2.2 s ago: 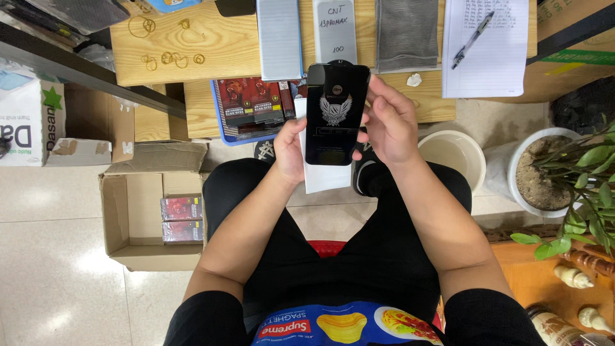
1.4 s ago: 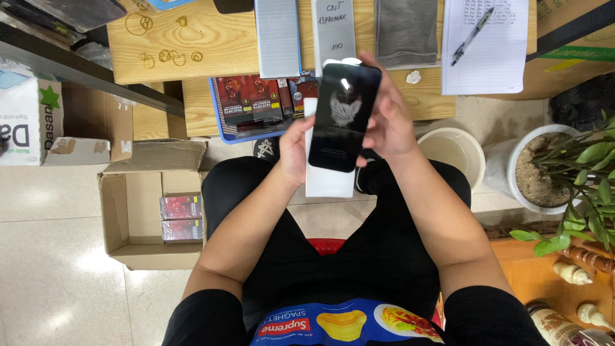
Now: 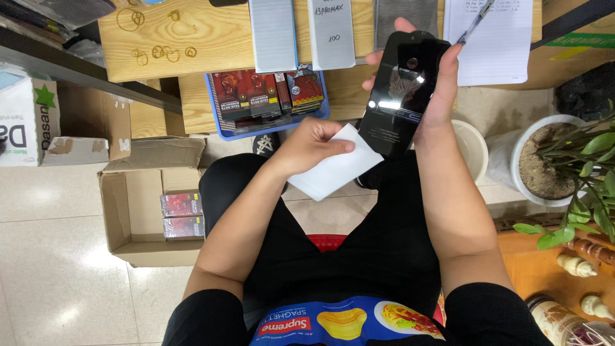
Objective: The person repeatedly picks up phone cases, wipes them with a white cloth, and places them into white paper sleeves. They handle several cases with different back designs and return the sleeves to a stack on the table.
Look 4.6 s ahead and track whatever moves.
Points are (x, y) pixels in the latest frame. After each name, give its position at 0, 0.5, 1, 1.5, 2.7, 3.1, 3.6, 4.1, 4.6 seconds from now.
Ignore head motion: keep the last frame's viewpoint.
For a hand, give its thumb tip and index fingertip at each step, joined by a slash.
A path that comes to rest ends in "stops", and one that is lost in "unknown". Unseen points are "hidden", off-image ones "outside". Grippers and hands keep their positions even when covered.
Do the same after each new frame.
black screen protector with eagle print: (404, 93) (351, 96) hidden hidden hidden hidden hidden hidden hidden
plain white paper sleeve: (336, 165) (336, 148) (317, 133) (285, 110) (323, 131) (317, 130) (289, 97) (297, 59) (271, 17)
left hand: (354, 151)/(353, 154) (340, 121)/(343, 121) (327, 104)/(326, 106) (236, 58)/(253, 77) (318, 91)/(316, 108) (311, 84)/(323, 91) (249, 48)/(274, 40) (284, 62)/(289, 71) (263, 28)/(253, 16)
right hand: (458, 52)/(397, 26) (384, 77)/(339, 70) (332, 111)/(327, 93) (298, 158)/(302, 169) (332, 101)/(332, 110) (343, 86)/(341, 95) (309, 131)/(303, 139) (318, 113)/(320, 124) (331, 91)/(330, 100)

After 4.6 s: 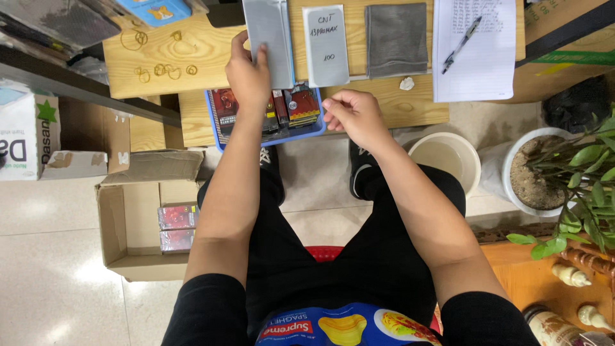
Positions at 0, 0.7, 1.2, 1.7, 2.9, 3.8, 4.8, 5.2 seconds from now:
white sleeve marked CNT 13PROMAX 100: (326, 45) (326, 45) (326, 46) (335, 56) (302, 95) (339, 127) (341, 177) (311, 133)
yellow screen protector with tiger print: hidden hidden hidden hidden (302, 39) (354, 66) (357, 108) (336, 128)
left hand: (261, 48)/(252, 38) (287, 72)/(265, 47) (298, 77)/(261, 56) (300, 75)/(260, 53) (262, 76)/(337, 84) (312, 91)/(370, 119) (326, 108)/(376, 121) (313, 98)/(360, 105)
right hand: (326, 108)/(325, 116) (334, 93)/(334, 100) (338, 77)/(348, 89) (351, 87)/(352, 87) (308, 134)/(311, 137) (391, 92)/(350, 68) (402, 67)/(365, 52) (378, 80)/(350, 63)

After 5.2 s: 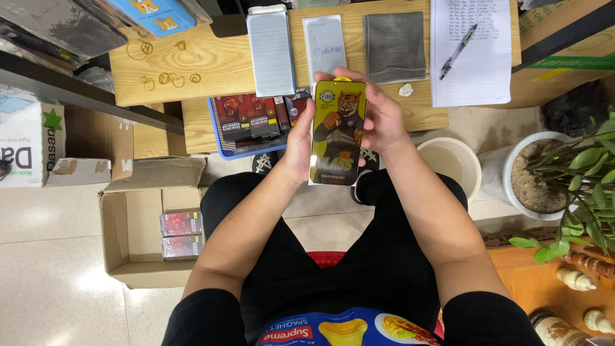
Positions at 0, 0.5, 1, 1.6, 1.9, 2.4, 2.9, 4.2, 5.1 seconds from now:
white sleeve marked CNT 13PROMAX 100: (313, 135) (305, 89) (293, 80) (276, 69) (309, 81) (257, 62) (291, 72) (297, 79) (238, 59)
yellow screen protector with tiger print: (337, 132) (328, 125) (298, 104) (305, 107) (323, 123) (290, 98) (313, 112) (321, 117) (275, 86)
left hand: (314, 103)/(360, 109) (306, 100)/(349, 106) (268, 81)/(310, 75) (276, 83)/(322, 79) (308, 98)/(341, 98) (256, 74)/(307, 74) (287, 76)/(337, 77) (297, 94)/(332, 89) (245, 68)/(286, 68)
right hand: (377, 84)/(350, 68) (352, 117)/(344, 70) (309, 166)/(290, 128) (312, 163)/(292, 128) (355, 118)/(337, 77) (293, 196)/(271, 162) (311, 163)/(289, 131) (345, 114)/(348, 64) (318, 164)/(302, 117)

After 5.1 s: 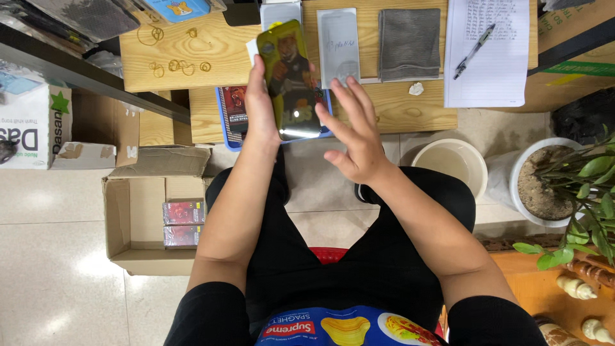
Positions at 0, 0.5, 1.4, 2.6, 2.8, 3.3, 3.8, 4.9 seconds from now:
white sleeve marked CNT 13PROMAX 100: (253, 50) (244, 47) (293, 125) (324, 108) (328, 111) (308, 96) (309, 81) (328, 111)
yellow screen protector with tiger print: (289, 80) (278, 77) (275, 78) (330, 106) (343, 124) (331, 108) (340, 108) (358, 124)
left hand: (259, 59)/(301, 61) (245, 56)/(289, 37) (233, 59)/(253, 31) (335, 110)/(347, 69) (356, 126)/(357, 79) (321, 102)/(326, 52) (318, 87)/(349, 79) (336, 101)/(374, 101)
right hand: (331, 160)/(316, 112) (328, 168)/(310, 126) (332, 159)/(319, 115) (354, 143)/(332, 104) (369, 127)/(353, 84) (389, 90)/(369, 66) (373, 94)/(374, 63) (386, 108)/(380, 72)

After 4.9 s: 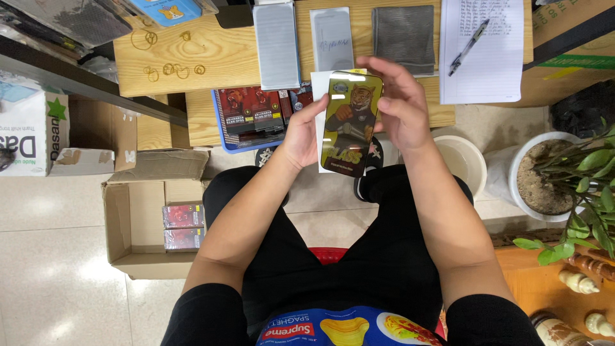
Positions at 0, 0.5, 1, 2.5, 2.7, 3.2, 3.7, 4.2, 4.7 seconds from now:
white sleeve marked CNT 13PROMAX 100: (321, 111) (309, 126) (330, 114) (315, 91) (324, 91) (322, 96) (327, 98) (287, 110) (331, 115)
yellow screen protector with tiger print: (351, 123) (339, 117) (345, 112) (401, 68) (400, 69) (393, 72) hidden hidden hidden
left hand: (329, 100)/(367, 99) (318, 90)/(358, 90) (357, 119)/(334, 69) (322, 95)/(324, 86) (315, 97)/(328, 89) (333, 103)/(339, 92) (329, 97)/(328, 96) (246, 57)/(261, 74) (331, 95)/(335, 104)
right hand: (378, 105)/(371, 70) (365, 89)/(358, 72) (350, 99)/(354, 66) (467, 57)/(448, 32) (456, 61)/(446, 30) (423, 87)/(440, 42) (329, 112)/(348, 66) (299, 156)/(301, 163) (344, 95)/(333, 114)

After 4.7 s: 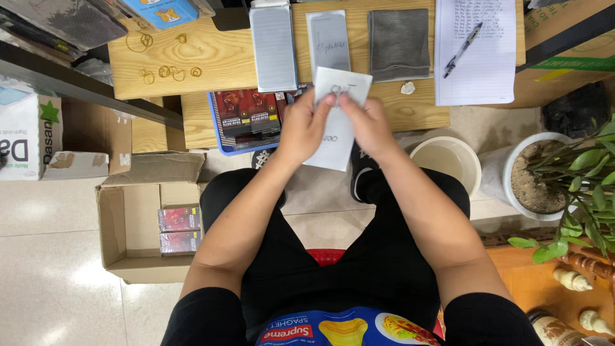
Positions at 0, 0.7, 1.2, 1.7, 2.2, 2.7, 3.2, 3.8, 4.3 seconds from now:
white sleeve marked CNT 13PROMAX 100: (334, 119) (315, 103) (305, 98) (273, 50) (266, 48) (268, 41) stops
translucent white sleeve with blue handwriting: (328, 43) (328, 43) (328, 43) (328, 43) (328, 43) (328, 51) (331, 56) (288, 95) (306, 113)
left hand: (329, 98)/(334, 107) (290, 76)/(302, 84) (257, 61)/(261, 74) (265, 69)/(263, 47) (287, 71)/(267, 58) (300, 78)/(269, 62) (292, 70)/(283, 63) (257, 67)/(315, 52) (276, 74)/(339, 81)
right hand: (342, 98)/(332, 116) (310, 138)/(310, 145) (312, 137)/(310, 140) (338, 88)/(340, 93) (360, 87)/(354, 85) (341, 78)/(351, 88) (355, 90)/(359, 99) (317, 138)/(320, 143) (309, 146)/(311, 148)

